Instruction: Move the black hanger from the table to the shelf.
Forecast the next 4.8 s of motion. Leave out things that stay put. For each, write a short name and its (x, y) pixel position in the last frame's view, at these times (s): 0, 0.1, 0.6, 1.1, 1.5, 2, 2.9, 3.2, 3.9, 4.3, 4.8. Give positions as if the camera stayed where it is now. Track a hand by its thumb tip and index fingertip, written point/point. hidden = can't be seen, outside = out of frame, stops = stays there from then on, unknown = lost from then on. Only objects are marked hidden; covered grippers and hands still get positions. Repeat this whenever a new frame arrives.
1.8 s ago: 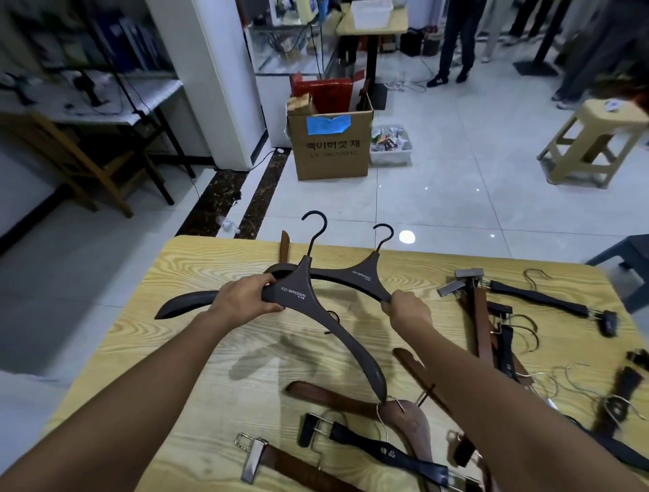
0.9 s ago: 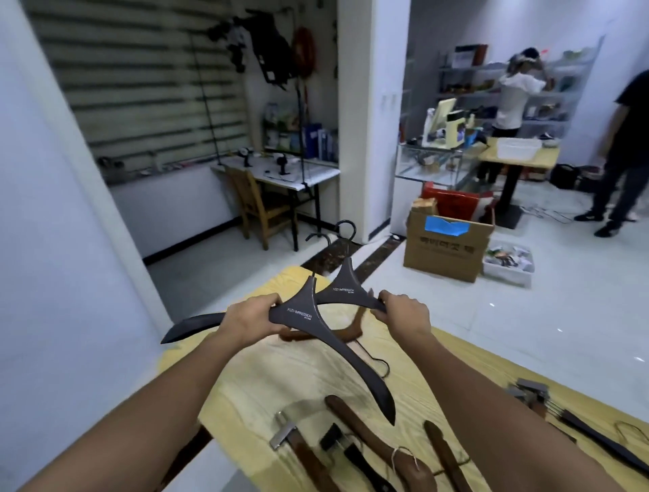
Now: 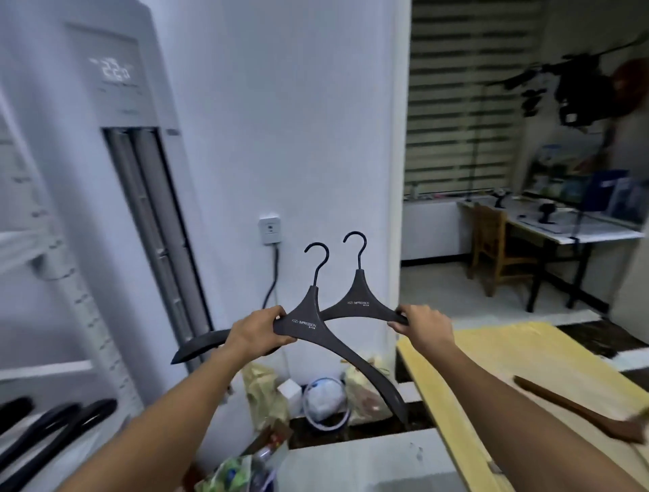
black plastic coat hanger: (306, 322) (275, 327) (129, 391) outside outside hidden hidden hidden hidden hidden hidden
black plastic coat hanger: (359, 300) (330, 303) (192, 349) (71, 422) outside outside outside outside outside hidden hidden
left hand: (295, 335)/(287, 326) (263, 344)/(253, 335) (120, 413)/(105, 401) outside outside unknown
right hand: (389, 319)/(399, 315) (359, 320)/(369, 316) (230, 355)/(242, 345) (139, 410)/(148, 395) (60, 463)/(69, 444) outside outside outside outside outside outside

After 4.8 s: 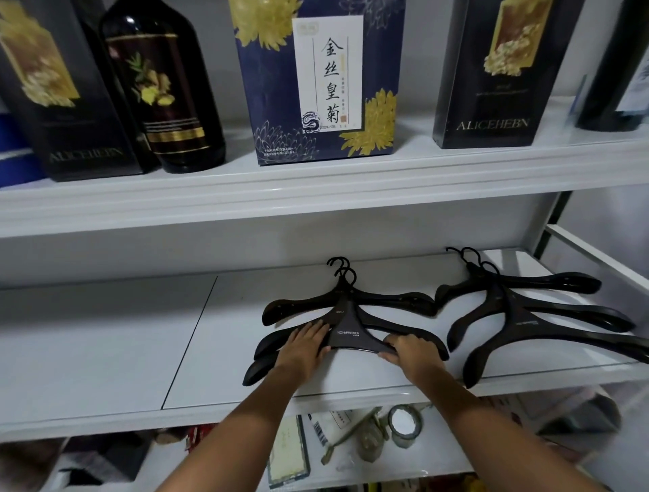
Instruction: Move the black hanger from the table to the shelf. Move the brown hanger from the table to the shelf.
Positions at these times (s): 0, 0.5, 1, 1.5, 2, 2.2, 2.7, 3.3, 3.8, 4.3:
black plastic coat hanger: (349, 333) (350, 330) (435, 402) (435, 402) (435, 402) (435, 402) hidden hidden hidden hidden
left hand: (328, 342)/(326, 318) (330, 344)/(329, 322) (362, 293)/(364, 267) (534, 289)/(541, 256) outside outside unknown
right hand: (378, 350)/(387, 341) (381, 350)/(389, 332) (411, 300)/(409, 273) (584, 316)/(588, 279) outside outside unknown

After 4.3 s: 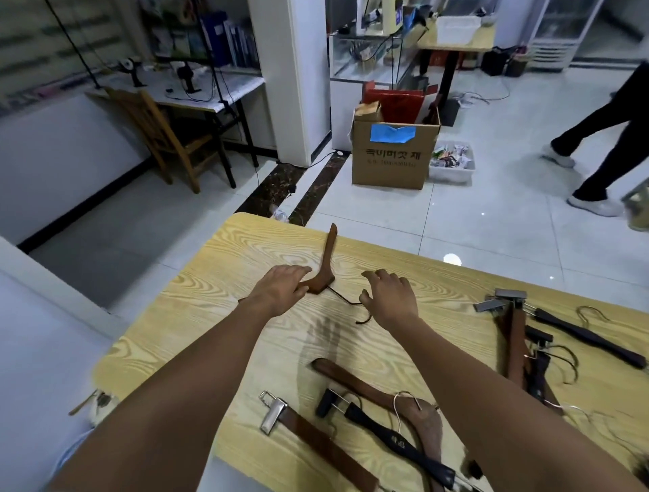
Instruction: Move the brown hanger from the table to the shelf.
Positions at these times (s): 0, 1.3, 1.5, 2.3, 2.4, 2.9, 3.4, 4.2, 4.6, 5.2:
notched brown wooden hanger: (321, 281) (319, 284) (313, 293) (300, 275) (297, 278) (266, 298) (295, 336) (299, 385) (300, 371) (303, 354)
black clip trouser hanger: (396, 442) (396, 442) (396, 442) (396, 442) (396, 442) (396, 442) (396, 442) (396, 442) (389, 427) (395, 355)
left hand: (306, 284)/(310, 263) (318, 263)/(335, 262) (313, 268)/(327, 268) (287, 268)/(283, 255) (285, 272)/(284, 255) (250, 305)/(239, 289) (275, 344)/(264, 324) (281, 397)/(268, 375) (282, 386)/(268, 365) (289, 367)/(274, 351)
right hand: (364, 290)/(365, 272) (373, 293)/(372, 281) (379, 297)/(377, 283) (359, 275)/(357, 263) (361, 281)/(359, 268) (384, 337)/(382, 320) (430, 399)/(428, 374) (416, 468)/(414, 434) (410, 442)/(405, 413) (405, 357)/(392, 337)

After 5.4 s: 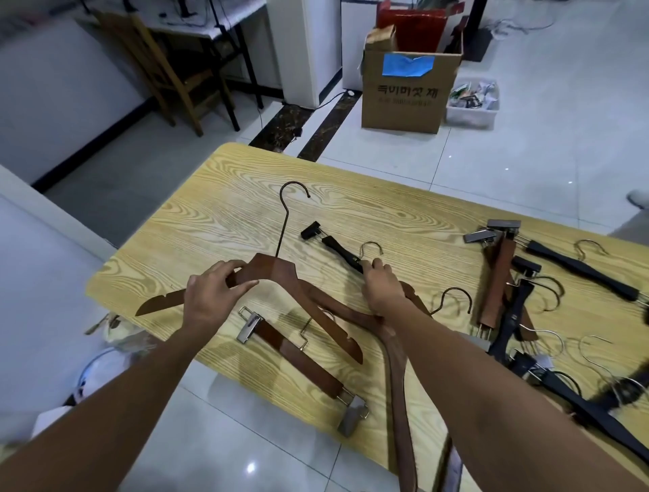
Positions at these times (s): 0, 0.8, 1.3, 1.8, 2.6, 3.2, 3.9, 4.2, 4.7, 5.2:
notched brown wooden hanger: (273, 269) (293, 276) (289, 275) (292, 266) (293, 277) (248, 244) outside outside hidden hidden
thick brown wooden coat hanger: (386, 331) (386, 331) (386, 331) (388, 328) (397, 319) (367, 259) (90, 169) outside hidden hidden
black clip trouser hanger: (357, 263) (369, 346) (369, 346) (369, 346) (369, 346) (369, 346) hidden hidden hidden hidden
left hand: (256, 278)/(244, 264) (274, 284)/(263, 266) (270, 285)/(258, 266) (275, 276)/(262, 259) (272, 286)/(261, 266) (220, 257)/(206, 232) outside unknown
right hand: (374, 281)/(366, 260) (415, 368)/(415, 358) (393, 328)/(402, 306) (388, 324)/(395, 307) (416, 351)/(421, 339) (391, 279)/(408, 258) (130, 188)/(165, 168) outside unknown

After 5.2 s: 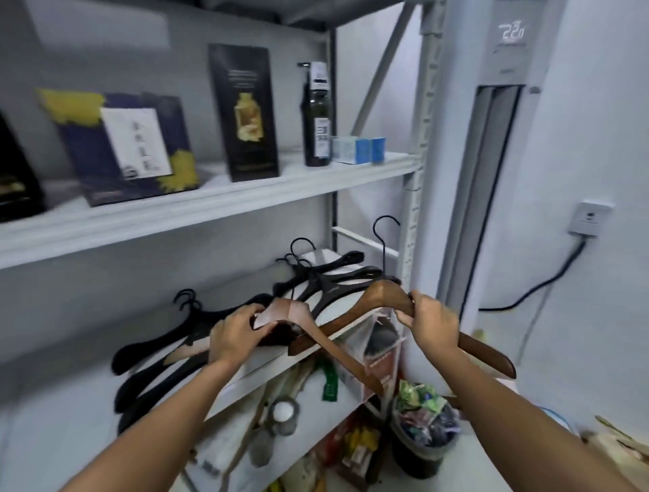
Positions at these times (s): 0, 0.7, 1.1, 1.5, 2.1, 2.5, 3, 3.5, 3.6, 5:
notched brown wooden hanger: (289, 310) (34, 387) outside outside outside outside outside outside outside outside
thick brown wooden coat hanger: (384, 294) (233, 306) (167, 318) (142, 317) (117, 313) (112, 327) (51, 361) outside outside outside
left hand: (277, 318)/(264, 305) (11, 403)/outside outside outside outside outside outside outside outside outside
right hand: (397, 308)/(411, 303) (246, 322)/(262, 315) (176, 332)/(196, 328) (149, 329)/(171, 319) (128, 324)/(146, 316) (121, 339)/(140, 329) (68, 366)/(87, 360) outside/(30, 413) outside/(18, 419) outside/(12, 411)

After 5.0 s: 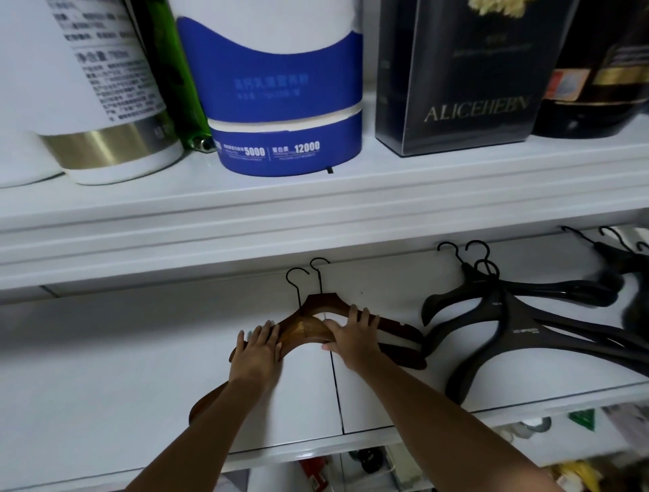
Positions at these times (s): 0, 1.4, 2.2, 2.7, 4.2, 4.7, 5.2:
thick brown wooden coat hanger: (304, 329) (317, 321) (330, 328) (330, 328) hidden hidden hidden
left hand: (278, 340)/(275, 320) (294, 336)/(290, 313) (321, 313)/(324, 286) (504, 317)/(513, 288) unknown
right hand: (324, 343)/(329, 317) (333, 334)/(347, 306) (363, 305)/(369, 278) (557, 328)/(564, 299) unknown

